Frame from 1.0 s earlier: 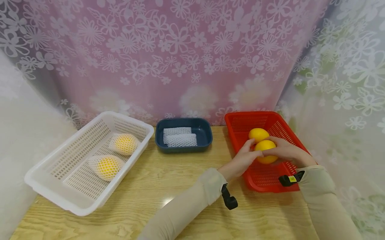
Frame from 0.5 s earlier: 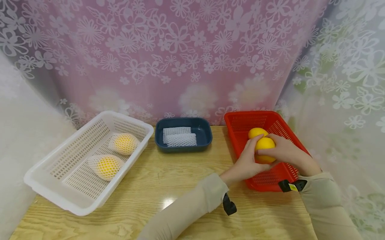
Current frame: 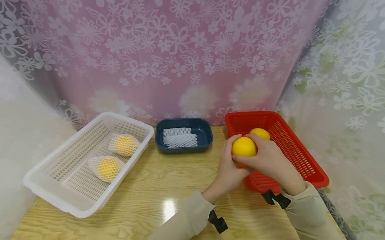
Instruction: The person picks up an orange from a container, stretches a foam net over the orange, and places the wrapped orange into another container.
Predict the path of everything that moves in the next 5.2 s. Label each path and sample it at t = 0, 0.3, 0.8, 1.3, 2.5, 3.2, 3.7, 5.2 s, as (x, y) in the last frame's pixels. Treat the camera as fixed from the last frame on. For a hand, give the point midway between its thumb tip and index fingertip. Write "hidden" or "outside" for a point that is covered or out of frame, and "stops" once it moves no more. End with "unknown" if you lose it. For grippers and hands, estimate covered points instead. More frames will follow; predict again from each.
orange: (244, 150) (224, 153) (191, 165) (184, 180) (188, 181) stops
left hand: (252, 150) (232, 151) (198, 157) (186, 164) (186, 168) (194, 174) (197, 176) (198, 179)
right hand: (241, 148) (222, 151) (200, 164) (182, 178) (187, 174) (194, 167) (201, 160) (191, 139)

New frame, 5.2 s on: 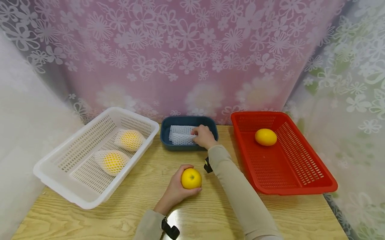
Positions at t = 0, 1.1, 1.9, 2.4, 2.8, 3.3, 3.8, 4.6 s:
white foam net: (185, 139) (185, 115) (184, 138) (177, 153) (184, 167) (187, 178) (194, 183) (198, 185)
left hand: (201, 177) (201, 176) (188, 160) (191, 155) unknown
right hand: (196, 137) (201, 118) (201, 146) (194, 161) (200, 164) (198, 163) (201, 166) (209, 168)

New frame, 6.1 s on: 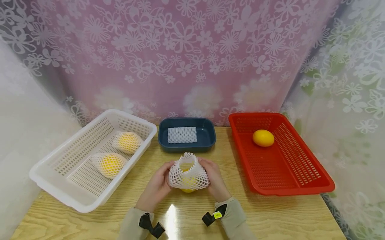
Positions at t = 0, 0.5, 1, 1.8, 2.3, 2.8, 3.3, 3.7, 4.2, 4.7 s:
orange: (188, 181) (188, 181) (188, 181) (188, 181) (188, 181) (189, 179) (188, 179) (184, 177) (182, 175) (180, 176)
white foam net: (188, 173) (187, 179) (187, 180) (189, 180) (189, 182) (189, 182) (189, 182) (186, 179) (183, 179) (181, 180)
left hand: (181, 162) (182, 168) (184, 170) (182, 170) (181, 171) (194, 177) (195, 180) (192, 176) (188, 173) (185, 171)
right hand: (200, 160) (200, 165) (201, 167) (203, 169) (203, 169) (202, 170) (201, 170) (202, 162) (195, 167) (193, 169)

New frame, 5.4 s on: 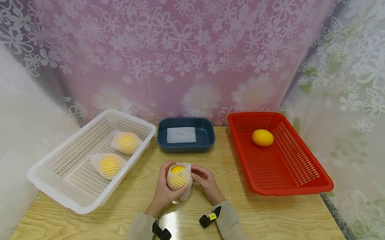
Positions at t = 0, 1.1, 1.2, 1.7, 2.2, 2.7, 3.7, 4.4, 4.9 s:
right hand: (193, 170) (192, 171) (192, 171) (191, 173) (190, 173) (190, 175) (188, 177) (191, 171) (190, 173)

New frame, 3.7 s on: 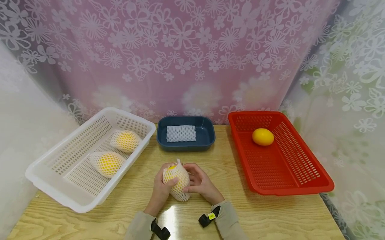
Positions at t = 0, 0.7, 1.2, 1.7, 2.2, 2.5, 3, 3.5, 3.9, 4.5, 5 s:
orange: (176, 177) (179, 175) (178, 175) (180, 175) (185, 168) (184, 168) (181, 170) (179, 172) (180, 173) (182, 173) (180, 171)
white foam net: (177, 180) (180, 175) (179, 176) (181, 177) (185, 171) (184, 170) stops
right hand: (187, 177) (191, 170) (190, 172) (189, 172) (194, 168) (194, 168) (192, 169) (190, 170) (192, 168) (193, 169) (191, 166)

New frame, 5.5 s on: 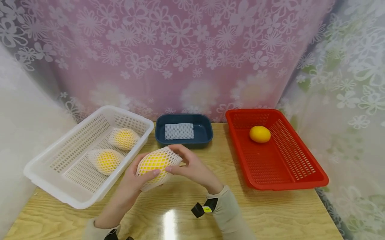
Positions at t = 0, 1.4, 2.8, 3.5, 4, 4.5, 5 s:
orange: (155, 166) (68, 155) (97, 142) (91, 147) stops
white foam net: (158, 167) (71, 156) (99, 142) (92, 147) stops
left hand: (161, 161) (76, 149) (105, 140) (100, 131) (146, 139) (188, 146) (228, 156)
right hand: (170, 157) (102, 158) (99, 172) (117, 162) (153, 152) (193, 145) (241, 135)

